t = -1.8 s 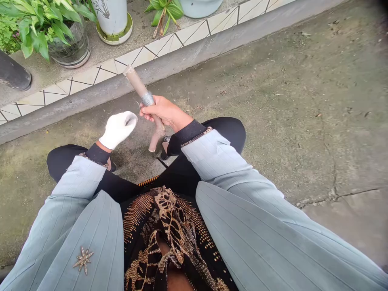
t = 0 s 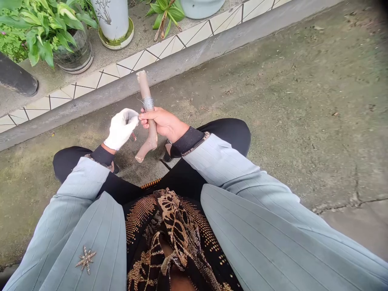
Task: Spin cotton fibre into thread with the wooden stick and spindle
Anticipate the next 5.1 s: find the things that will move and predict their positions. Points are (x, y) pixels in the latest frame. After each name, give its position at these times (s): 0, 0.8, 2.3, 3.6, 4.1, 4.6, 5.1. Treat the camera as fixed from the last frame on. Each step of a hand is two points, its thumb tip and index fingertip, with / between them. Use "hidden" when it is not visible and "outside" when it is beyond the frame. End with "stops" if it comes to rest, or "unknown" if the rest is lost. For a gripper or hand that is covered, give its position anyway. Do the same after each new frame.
bent wooden stick: hidden (145, 109) (149, 112) (151, 109) (149, 120) (148, 116) (147, 114)
left hand: (139, 117)/(136, 117) (135, 118)/(131, 121) (133, 118)/(136, 119) stops

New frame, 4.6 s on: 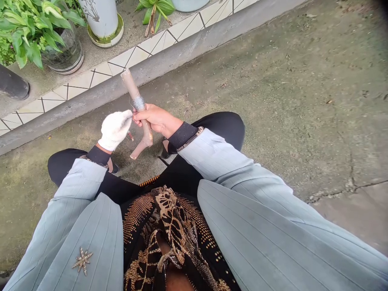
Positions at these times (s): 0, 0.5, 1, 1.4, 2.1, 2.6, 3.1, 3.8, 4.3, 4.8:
bent wooden stick: (143, 114) (142, 113) (137, 109) (136, 111) (141, 104) (141, 107) (136, 107) (140, 107) (142, 118) (139, 110)
coil of thin grey wire: (127, 120) (127, 121) (123, 116) (126, 123) (126, 116) (130, 117) (123, 121) (120, 117) (124, 121) (124, 121)
right hand: (131, 121)/(134, 112) (132, 122)/(134, 112) (132, 114)/(131, 108) (133, 116)/(129, 109) (131, 114)/(136, 108) (132, 116)/(135, 108) (131, 113)/(133, 108) (126, 116)/(133, 109) (129, 123)/(133, 118) (129, 120)/(132, 113)

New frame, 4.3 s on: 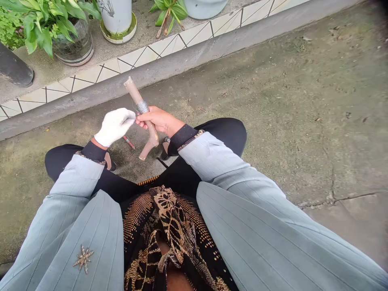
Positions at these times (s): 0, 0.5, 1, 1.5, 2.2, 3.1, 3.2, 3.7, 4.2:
bent wooden stick: (147, 117) (144, 109) (142, 109) (146, 104) (143, 110) (140, 115) (141, 111) (147, 103) (147, 105)
left hand: (129, 121)/(133, 121) (131, 120)/(133, 120) (137, 120)/(128, 122) (131, 120)/(133, 112) (134, 118)/(135, 120) (137, 115)/(127, 118) (137, 117)/(127, 118) (137, 114)/(135, 113) (133, 115)/(135, 114)
right hand: (133, 121)/(138, 116) (133, 118)/(137, 111) (134, 115)/(137, 109) (137, 110)/(140, 105) (139, 116)/(140, 110) (139, 120)/(136, 113) (138, 118)/(137, 111) (137, 111)/(141, 105) (134, 114)/(141, 107)

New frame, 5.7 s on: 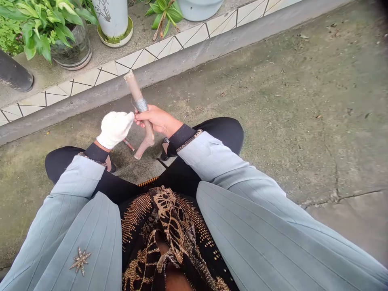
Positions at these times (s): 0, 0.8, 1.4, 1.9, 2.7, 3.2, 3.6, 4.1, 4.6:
bent wooden stick: (144, 113) (146, 120) (145, 121) (141, 112) (142, 107) (142, 107) (142, 105) (142, 104) (139, 107)
right hand: (133, 119)/(135, 112) (134, 123)/(136, 117) (134, 125)/(135, 117) (134, 121)/(135, 113) (131, 117)/(136, 109) (132, 113)/(135, 107) (135, 111)/(136, 105) (134, 110)/(137, 105) (132, 113)/(134, 108)

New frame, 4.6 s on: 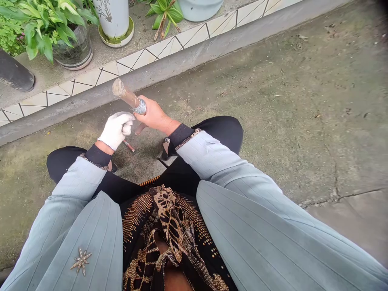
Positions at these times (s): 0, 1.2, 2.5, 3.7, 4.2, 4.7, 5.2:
bent wooden stick: (139, 107) (154, 106) (145, 119) (141, 115) (147, 119) (148, 123) (141, 114)
coil of thin grey wire: (124, 118) (116, 113) (122, 119) (126, 125) (127, 119) stops
left hand: (134, 118)/(129, 118) (128, 112)/(125, 113) (129, 119)/(128, 117) (136, 119)/(130, 122) (131, 120)/(133, 117) (132, 124)/(132, 126) (137, 123)/(133, 122)
right hand: (133, 113)/(135, 108) (142, 95)/(148, 96) (135, 121)/(136, 113) (132, 117)/(138, 114) (136, 121)/(137, 112) (138, 126)/(139, 120) (134, 122)/(138, 116)

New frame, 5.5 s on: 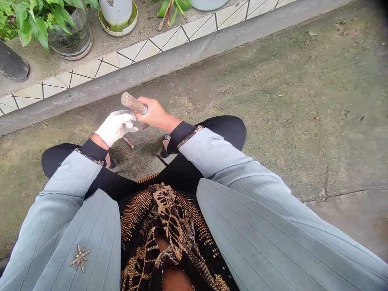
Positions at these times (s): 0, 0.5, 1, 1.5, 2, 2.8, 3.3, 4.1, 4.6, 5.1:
bent wooden stick: (142, 109) (147, 115) (146, 121) (147, 122) (145, 116) (138, 107) (140, 103) (150, 111) (148, 114) (141, 105)
coil of thin grey wire: (127, 116) (125, 112) (125, 114) (125, 115) (125, 113) (126, 117) (128, 114) (128, 111) (132, 114) (126, 109)
left hand: (135, 117)/(131, 117) (134, 118)/(132, 118) (128, 120)/(133, 121) (128, 120)/(132, 120) (131, 117)/(132, 114) (134, 113)/(120, 117) (133, 113)/(122, 115) (132, 112)/(134, 109) (134, 116)/(134, 118) (133, 112)/(128, 112)
right hand: (135, 116)/(138, 110) (134, 117)/(137, 109) (133, 120)/(135, 113) (133, 120)/(135, 112) (134, 114)/(136, 105) (132, 112)/(134, 107) (134, 110)/(137, 104) (136, 112)/(139, 102) (136, 115)/(138, 106) (133, 112)/(139, 106)

